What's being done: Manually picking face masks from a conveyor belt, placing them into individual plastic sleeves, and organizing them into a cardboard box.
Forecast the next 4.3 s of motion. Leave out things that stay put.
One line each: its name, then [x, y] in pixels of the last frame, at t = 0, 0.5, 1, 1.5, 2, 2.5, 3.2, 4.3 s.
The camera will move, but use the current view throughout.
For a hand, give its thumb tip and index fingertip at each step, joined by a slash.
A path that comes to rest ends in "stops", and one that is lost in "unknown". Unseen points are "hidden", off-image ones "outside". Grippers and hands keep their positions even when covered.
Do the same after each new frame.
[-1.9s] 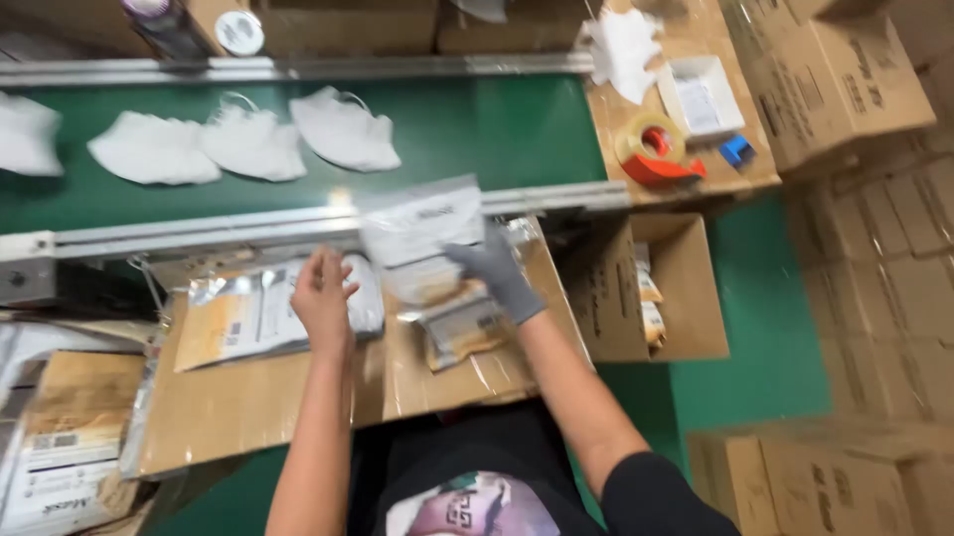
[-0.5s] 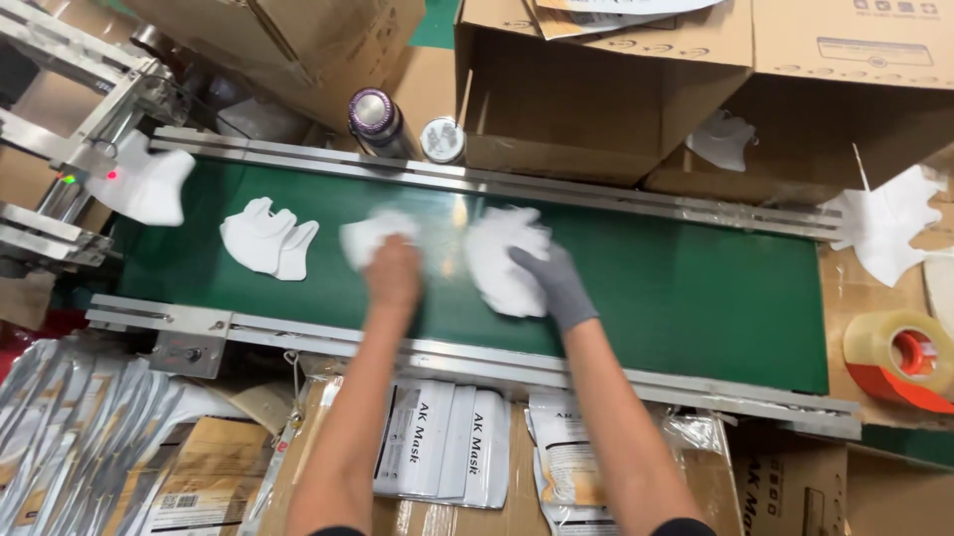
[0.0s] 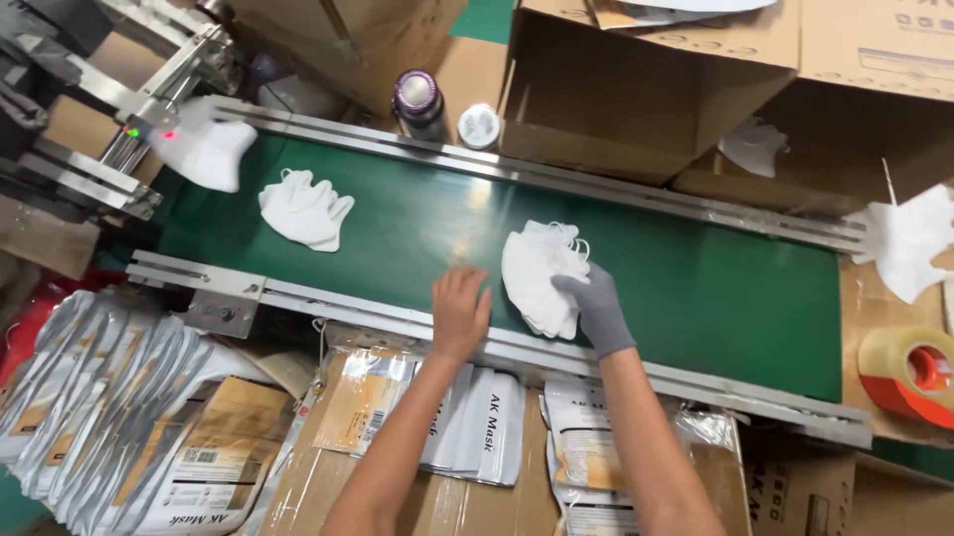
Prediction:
stack of white face masks: [543, 277] [512, 244] [450, 274] [452, 312] [503, 351] [491, 423] outside hidden
AK Mask plastic pouch: hidden hidden hidden hidden [376, 426] [378, 422] [427, 508] outside
left hand: [485, 291]/[481, 271] [461, 241]/[449, 229] [442, 282]/[426, 255] [459, 337]/[443, 269] [418, 432]/[416, 431] [443, 419]/[437, 411] [496, 487]/[491, 483] outside
right hand: [555, 281]/[554, 261] [516, 250]/[520, 228] [467, 295]/[461, 258] [467, 323]/[471, 271] [516, 320]/[517, 304] [505, 408]/[501, 381] [490, 500]/[504, 456] outside

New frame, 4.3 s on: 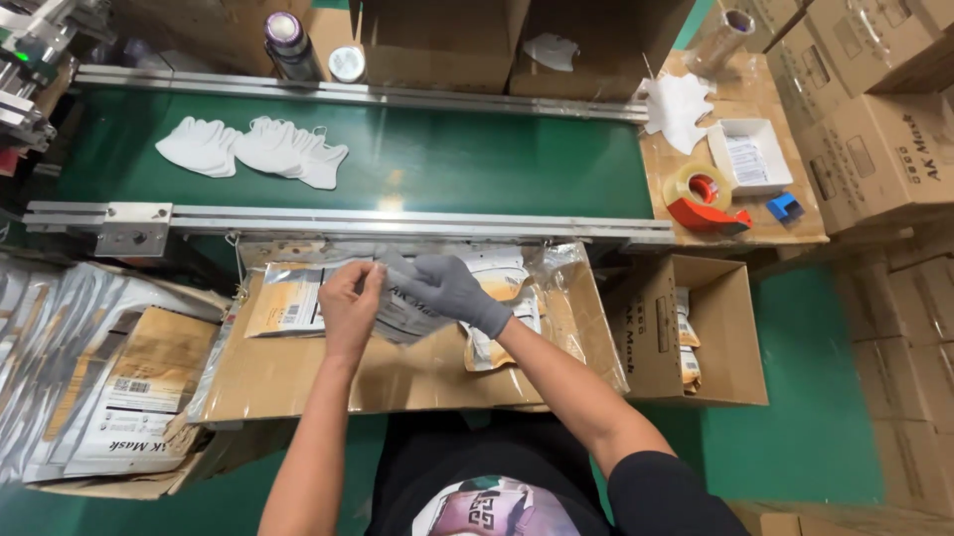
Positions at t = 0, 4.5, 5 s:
AK Mask plastic pouch: [400, 305] [470, 398] [470, 398]
left hand: [380, 267]/[376, 270] [319, 394]/[320, 382] [311, 199]/[296, 196]
right hand: [400, 283]/[423, 280] [557, 342]/[557, 333] [357, 190]/[373, 188]

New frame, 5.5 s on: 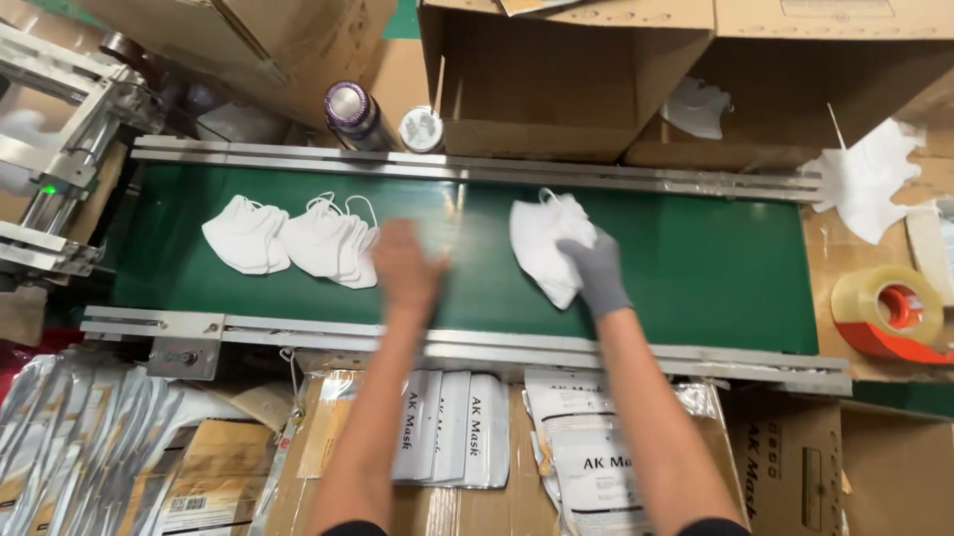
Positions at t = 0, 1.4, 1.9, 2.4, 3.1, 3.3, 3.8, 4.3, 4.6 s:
stack of white face masks: [549, 246] [430, 284] [470, 300] [449, 317] [498, 342] [483, 382] [494, 405] [435, 438] [468, 429]
AK Mask plastic pouch: hidden hidden hidden hidden [355, 433] [355, 433] [377, 420] [377, 446] [413, 417]
left hand: [445, 252]/[418, 235] [449, 304]/[430, 278] [479, 329]/[446, 249] [463, 339]/[439, 295] [409, 425]/[401, 430] [415, 421]/[408, 419] [428, 398]/[419, 402] [424, 446]/[415, 435] [463, 427]/[457, 433]
right hand: [560, 244]/[561, 226] [476, 303]/[486, 247] [471, 323]/[497, 257] [462, 329]/[458, 277] [495, 337]/[512, 306] [494, 375]/[500, 344] [509, 394]/[511, 371] [454, 426]/[444, 412] [466, 423]/[489, 395]

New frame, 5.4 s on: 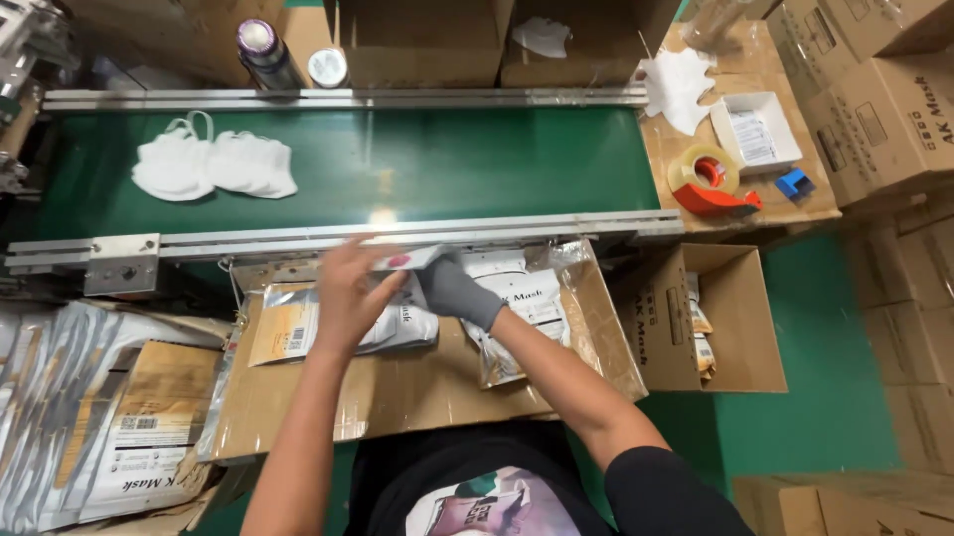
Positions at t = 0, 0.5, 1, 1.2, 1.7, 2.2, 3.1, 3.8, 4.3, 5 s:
AK Mask plastic pouch: [405, 274] [421, 289] [438, 278] [536, 254] [467, 284] hidden hidden hidden hidden hidden
bunch of filled mask pouches: [514, 313] [514, 313] [514, 313] [514, 313] [490, 310] [534, 307] [763, 311] [676, 376] [710, 337] [795, 290]
open AK Mask cardboard box: [701, 317] [701, 317] [701, 317] [701, 317] [701, 317] [701, 317] [701, 317] [670, 421] [695, 365] [801, 394]
left hand: [398, 267]/[378, 250] [394, 252]/[388, 257] [374, 242]/[375, 248] [458, 268]/[432, 240] [484, 352]/[451, 289] [409, 299]/[403, 284] [743, 290]/[756, 286] [679, 357]/[672, 354] [676, 352]/[682, 346] [712, 281]/[715, 274]
right hand: [400, 291]/[400, 265] [408, 266]/[418, 265] [463, 306]/[468, 299] [540, 254]/[550, 230] [509, 273]/[510, 284] [567, 300]/[583, 277] [743, 332]/[753, 314] [684, 372]/[683, 370] [711, 357]/[711, 357] [794, 392]/[795, 394]

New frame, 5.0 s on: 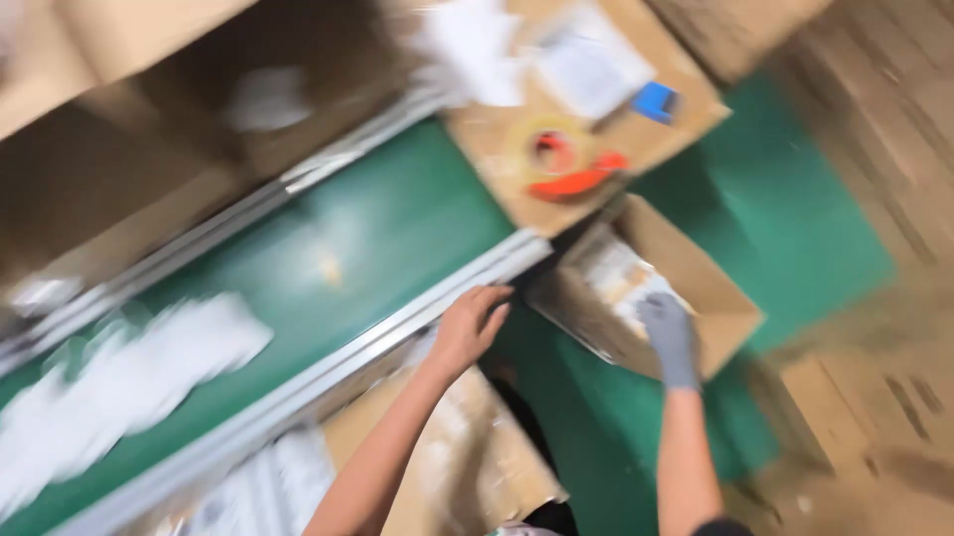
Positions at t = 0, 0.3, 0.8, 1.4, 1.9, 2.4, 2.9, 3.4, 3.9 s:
open AK Mask cardboard box: [644, 290] [625, 202] stops
stack of white face masks: [216, 335] [216, 335] [11, 321] outside outside outside outside outside outside
left hand: [505, 313]/[508, 293] [253, 417]/[254, 401] [129, 523]/[126, 508] [113, 347]/[104, 340] outside [77, 396]/outside [101, 410]/outside [240, 443]/[245, 448] [252, 454]/[236, 444]
right hand: [635, 304]/[637, 300] [493, 283]/[499, 266] [124, 229]/[155, 182] [55, 302]/[63, 242] [129, 246]/[111, 206] [86, 350]/[28, 303] [131, 378]/[93, 323] [174, 373]/[163, 322] [237, 452]/[223, 426]

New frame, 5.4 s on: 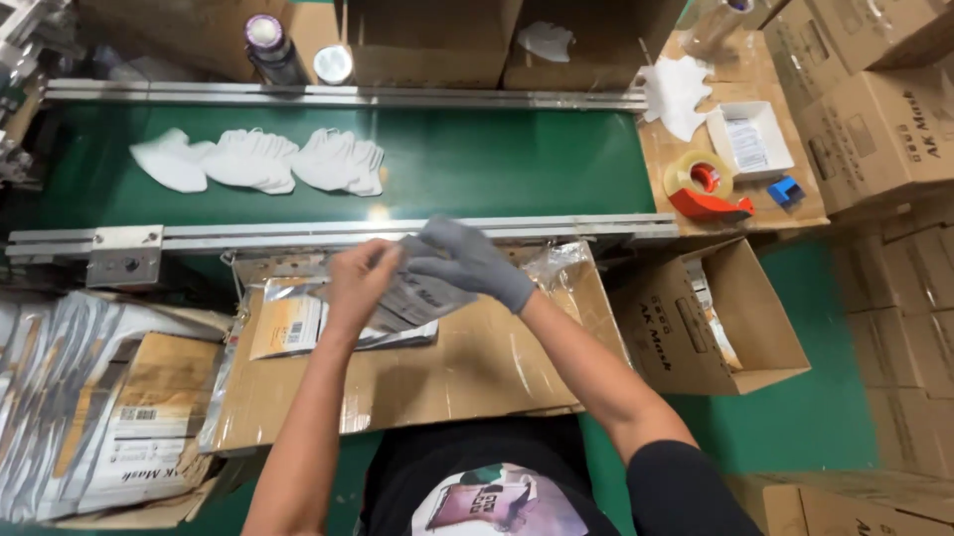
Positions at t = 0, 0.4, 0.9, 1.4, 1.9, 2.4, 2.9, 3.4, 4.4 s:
AK Mask plastic pouch: [402, 295] [413, 276] [471, 297] stops
stack of white face masks: [338, 162] [338, 162] [338, 162] [377, 133] [379, 138] [333, 133] [429, 181] stops
left hand: [394, 246]/[389, 249] [389, 224]/[381, 241] [317, 217]/[315, 212] [272, 137]/[253, 135] [327, 148]/[319, 128] [349, 175]/[345, 154] [385, 195]/[361, 175] stops
right hand: [412, 260]/[429, 238] [461, 280]/[461, 281] [381, 169]/[414, 173] [378, 131]/[382, 126] [391, 132]/[392, 123] [356, 141]/[361, 134] [438, 185]/[447, 173] stops

